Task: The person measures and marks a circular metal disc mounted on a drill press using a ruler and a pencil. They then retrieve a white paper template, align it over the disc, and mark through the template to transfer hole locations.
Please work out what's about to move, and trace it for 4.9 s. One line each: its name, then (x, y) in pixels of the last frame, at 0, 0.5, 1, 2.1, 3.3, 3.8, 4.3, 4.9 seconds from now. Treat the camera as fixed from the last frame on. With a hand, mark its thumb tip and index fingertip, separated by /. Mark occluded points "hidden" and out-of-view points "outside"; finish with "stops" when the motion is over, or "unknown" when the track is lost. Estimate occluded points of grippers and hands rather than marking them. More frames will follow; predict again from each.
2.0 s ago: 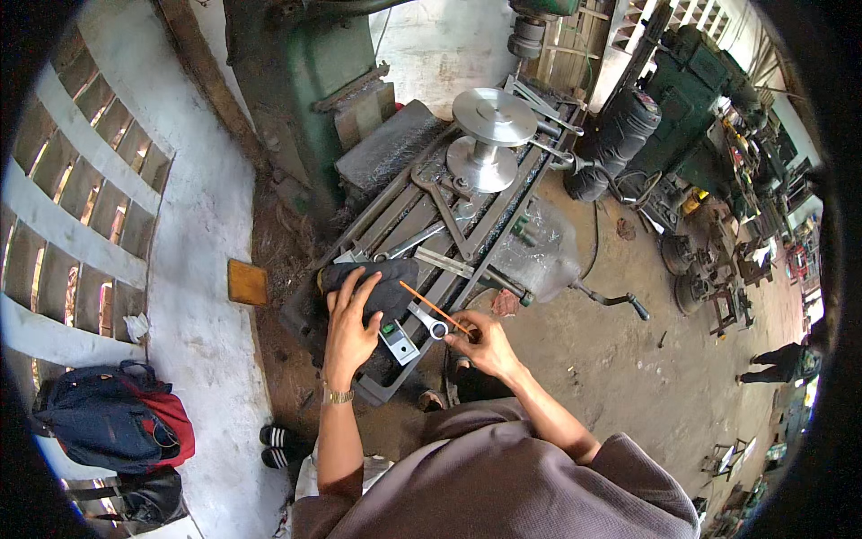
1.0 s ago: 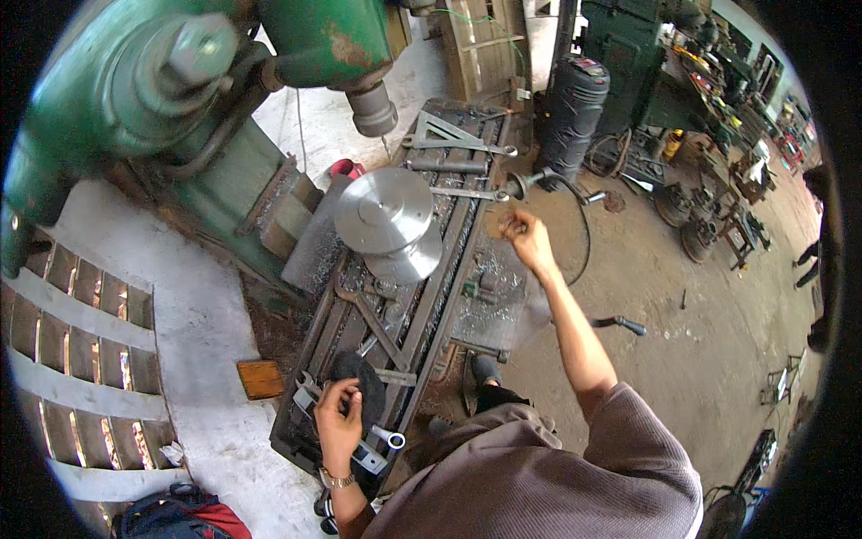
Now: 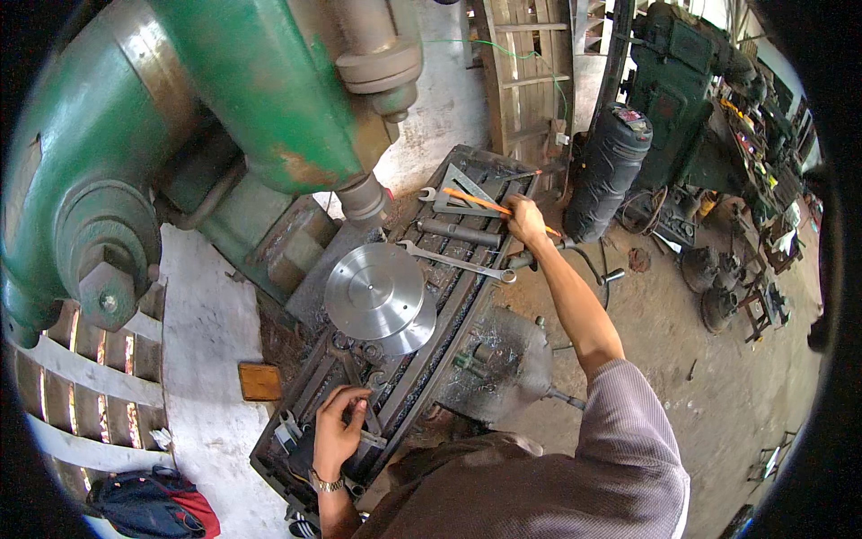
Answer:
orange hacksaw blade: (498, 209) (560, 235) (500, 228) (524, 184) (388, 531) outside hidden hidden
grey steel blade (straightedge): (516, 177) (516, 177) (516, 177) (505, 162) (289, 508) (241, 520) (190, 457) (186, 440)
metal triangle square: (463, 193) (483, 244) (411, 224) stops
left hand: (364, 404)/(366, 394) (370, 398)/(373, 389) (360, 418)/(362, 410) (347, 448)/(349, 440) (294, 491)/(294, 462) (253, 505)/(248, 481) (191, 442)/(199, 425) (189, 413)/(197, 394)
right hand: (504, 214)/(508, 206) (547, 258)/(553, 255) (505, 247)/(509, 243) (530, 177)/(529, 173) (356, 530)/(359, 522) outside (242, 517)/(249, 515) (235, 505)/(243, 504)

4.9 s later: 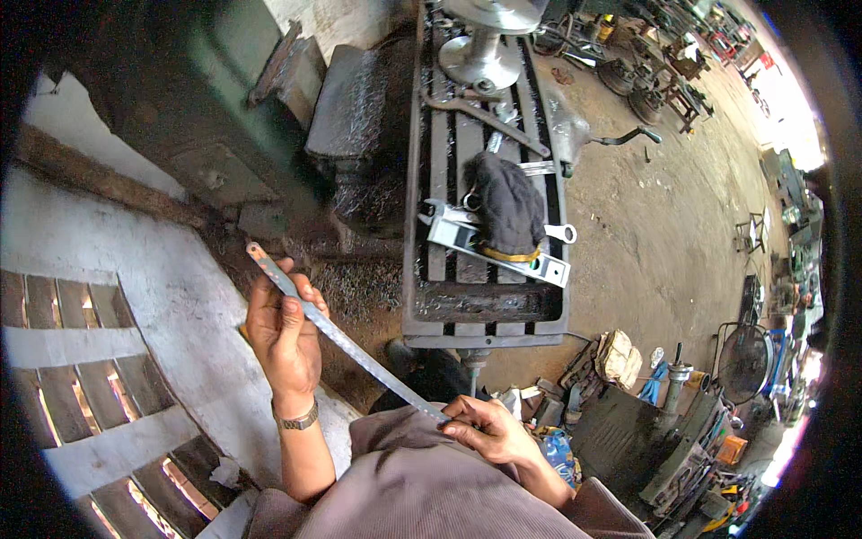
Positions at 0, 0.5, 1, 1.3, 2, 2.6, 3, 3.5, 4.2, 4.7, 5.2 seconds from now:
orange hacksaw blade: hidden hidden (560, 269) (567, 236) (577, 212) hidden hidden hidden hidden hidden hidden
grey steel blade (straightedge): (339, 340) (437, 220) (486, 79) (488, 52) (498, 50) (496, 62) (499, 63) (503, 72) (504, 76) stops
left hand: (293, 298)/(284, 260) (399, 161)/(362, 115) (478, 68)/(473, 39) (487, 52)/(483, 19) (495, 65)/(488, 34) (497, 57)/(493, 34) (498, 49)/(494, 36) (499, 48)/(497, 40) (499, 60)/(495, 40) (499, 63)/(494, 41) (498, 47)/(495, 41)
right hand: (441, 432)/(444, 421) (475, 379)/(466, 366) (483, 257)/(477, 255) (480, 219)/(484, 216) (500, 202)/(500, 193) (506, 214)/(509, 218) (518, 200)/(509, 224) (526, 210)/(510, 238) (520, 222)/(507, 236) (515, 243)/(511, 237) (519, 230)/(504, 248)

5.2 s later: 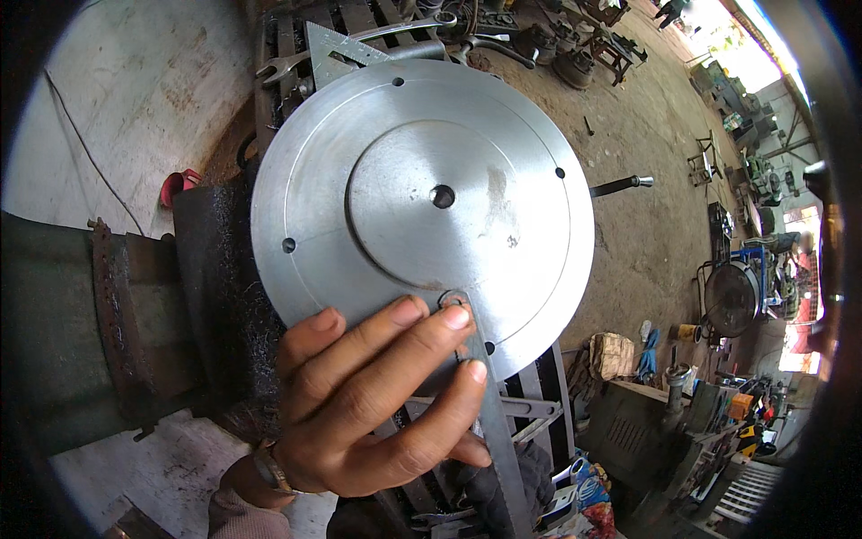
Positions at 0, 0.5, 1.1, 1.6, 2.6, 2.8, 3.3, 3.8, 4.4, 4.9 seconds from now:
grey steel blade (straightedge): (492, 415) (494, 419) (494, 419) (498, 422) (511, 439) (507, 437) (516, 434) (516, 441) stops
left hand: (494, 443)/(474, 382) (495, 439)/(477, 384) (495, 441)/(477, 381) (493, 445)/(478, 387) (480, 459)/(450, 392) (481, 461)/(450, 387) (482, 461)/(454, 390) (476, 466)/(453, 401) (482, 462)/(476, 395) (486, 463)/(482, 392)

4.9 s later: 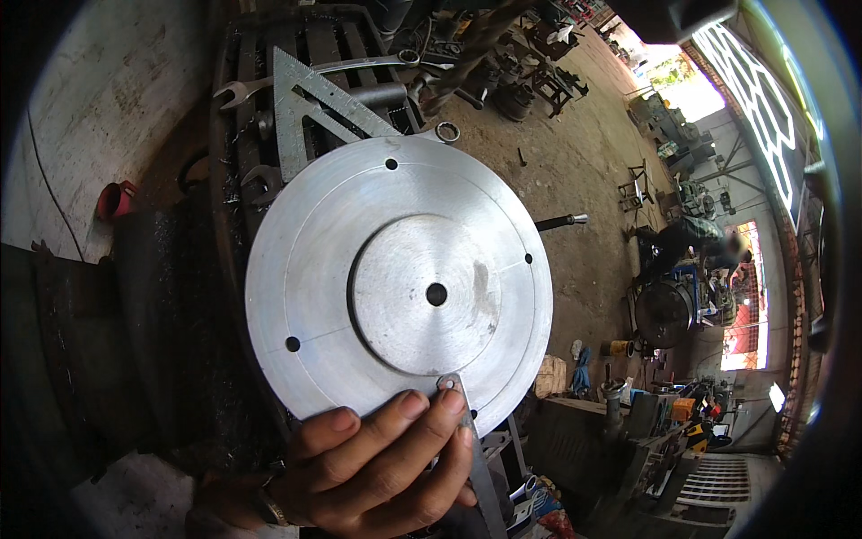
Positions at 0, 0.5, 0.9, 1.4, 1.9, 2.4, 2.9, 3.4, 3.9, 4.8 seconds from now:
orange hacksaw blade: hidden hidden hidden hidden hidden hidden hidden hidden (615, 510) (516, 466)
grey steel blade (straightedge): (481, 472) (478, 471) (474, 472) (474, 473) (465, 477) (472, 478) (467, 478) (462, 478) (473, 473) (474, 475)
left hand: (472, 498)/(462, 443) (471, 495)/(459, 443) (472, 494)/(455, 443) (471, 495)/(454, 444) (471, 496)/(454, 444) (449, 497)/(431, 446) (453, 491)/(444, 435) (463, 495)/(450, 439) (466, 488)/(435, 437) (445, 484)/(422, 441)
right hand: outside outside outside outside outside outside outside outside (607, 521)/(564, 503) (543, 531)/(540, 483)

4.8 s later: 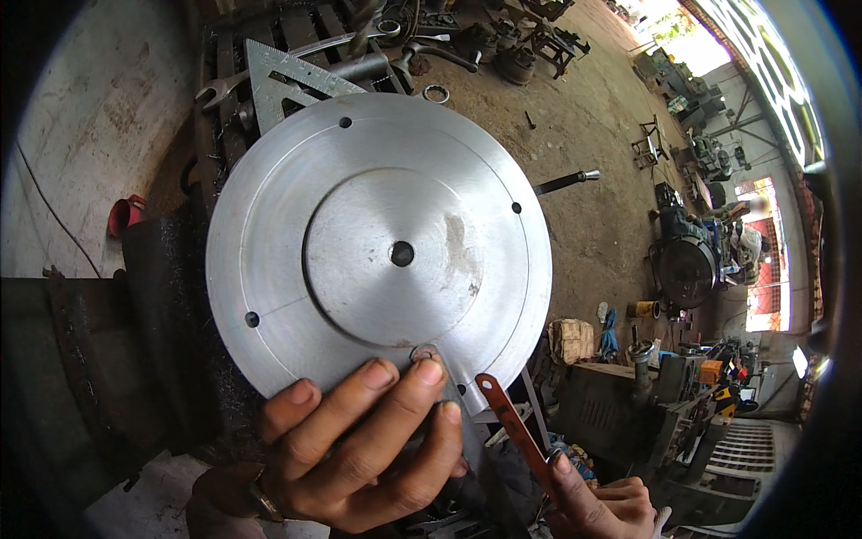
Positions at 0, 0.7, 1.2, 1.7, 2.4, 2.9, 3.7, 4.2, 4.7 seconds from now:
orange hacksaw blade: (525, 445) (495, 415) (504, 479) (556, 475) (550, 480) (560, 467) (567, 462) (571, 459) (533, 468)
right hand: (556, 515)/(549, 464) (553, 520)/(533, 451) (555, 534)/(535, 493) (560, 525)/(569, 488) outside/(559, 476) outside/(569, 460) outside/(569, 452) outside/(570, 451) (559, 522)/(551, 480)

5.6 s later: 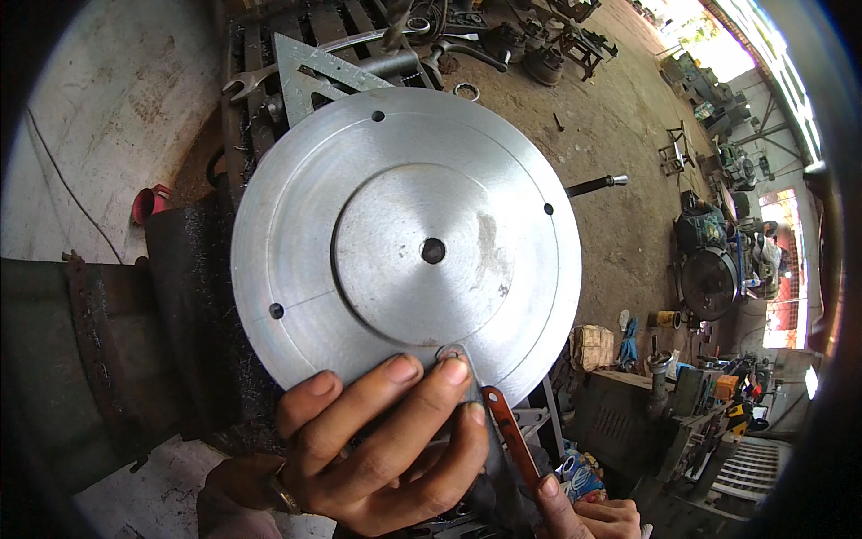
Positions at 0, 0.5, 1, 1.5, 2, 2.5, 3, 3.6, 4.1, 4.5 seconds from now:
orange hacksaw blade: (519, 451) (515, 436) (524, 455) (588, 486) (516, 491) (580, 509) (629, 537) outside (675, 530) (719, 461)
grey steel blade (straightedge): (494, 455) (493, 455) (493, 455) (486, 452) (461, 489) (561, 508) (604, 509) outside (672, 517) (710, 446)
left hand: (467, 458)/(446, 424) (466, 462)/(443, 419) (468, 462)/(441, 416) (467, 444)/(457, 423) (461, 484)/(451, 485) (491, 502)/(464, 465) (487, 527)/(513, 520) outside (542, 528)/(552, 516) (585, 492)/(586, 480)
right hand: outside/(549, 478) outside/(553, 467) (558, 532)/(551, 485) outside/(593, 491) outside/(538, 492) outside/(585, 506) outside/(617, 526) outside outside/(678, 528) (690, 494)/(722, 454)

